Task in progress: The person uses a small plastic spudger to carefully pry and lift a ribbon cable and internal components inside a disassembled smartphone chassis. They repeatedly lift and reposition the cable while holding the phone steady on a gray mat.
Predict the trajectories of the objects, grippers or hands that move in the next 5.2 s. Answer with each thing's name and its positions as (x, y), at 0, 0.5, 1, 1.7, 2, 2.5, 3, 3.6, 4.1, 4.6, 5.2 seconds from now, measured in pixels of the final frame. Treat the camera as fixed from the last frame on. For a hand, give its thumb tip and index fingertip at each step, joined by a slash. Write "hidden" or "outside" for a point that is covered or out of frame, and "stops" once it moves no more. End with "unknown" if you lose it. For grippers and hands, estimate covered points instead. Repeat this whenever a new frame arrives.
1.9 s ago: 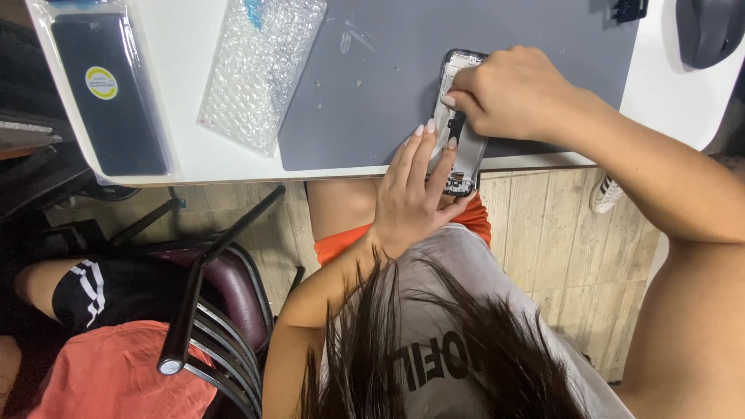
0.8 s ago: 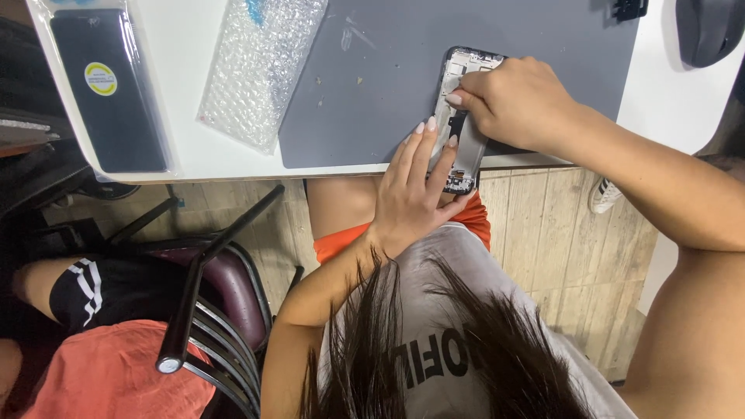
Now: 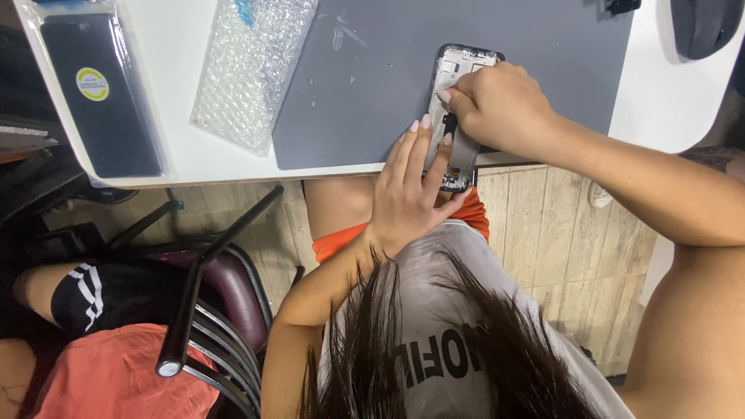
disassembled smartphone chassis: (460, 118) (461, 118) (458, 118) (460, 119) (460, 118) (460, 119) (458, 121) (445, 121) (439, 112) (438, 94) (432, 92)
small gray pry pick: hidden hidden hidden (444, 95) (445, 96) (442, 95) (454, 95) (472, 102) (473, 102) (476, 108) (464, 110)
left hand: (472, 185)/(448, 140) (473, 187)/(447, 143) (472, 184)/(446, 142) (473, 185)/(446, 144) (471, 185)/(447, 141) (472, 184)/(447, 142) (454, 186)/(446, 144) (374, 161)/(407, 126) (396, 131)/(408, 104) (464, 156)/(463, 117) (465, 159)/(458, 119)
right hand: (448, 91)/(476, 117) (445, 91)/(463, 98) (442, 93)/(464, 104) (449, 95)/(475, 110) (453, 95)/(476, 109) (448, 94)/(476, 113) (455, 92)/(474, 132) (485, 104)/(475, 106) (494, 107)/(477, 109) (487, 109)/(480, 111) (470, 120)/(465, 119)

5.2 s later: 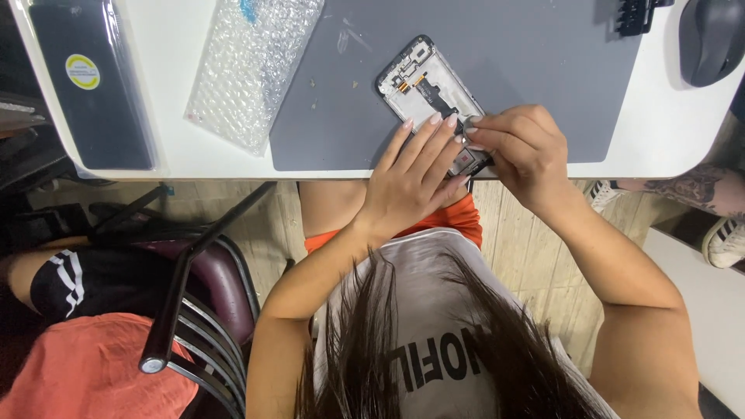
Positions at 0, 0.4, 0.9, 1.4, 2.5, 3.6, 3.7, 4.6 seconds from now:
right hand: (475, 137)/(470, 137) (473, 129)/(464, 137) (479, 128)/(475, 130) (475, 134)/(467, 135) (474, 130)/(467, 130) (473, 129)/(469, 136) (473, 129)/(469, 134) (491, 122)/(482, 126)

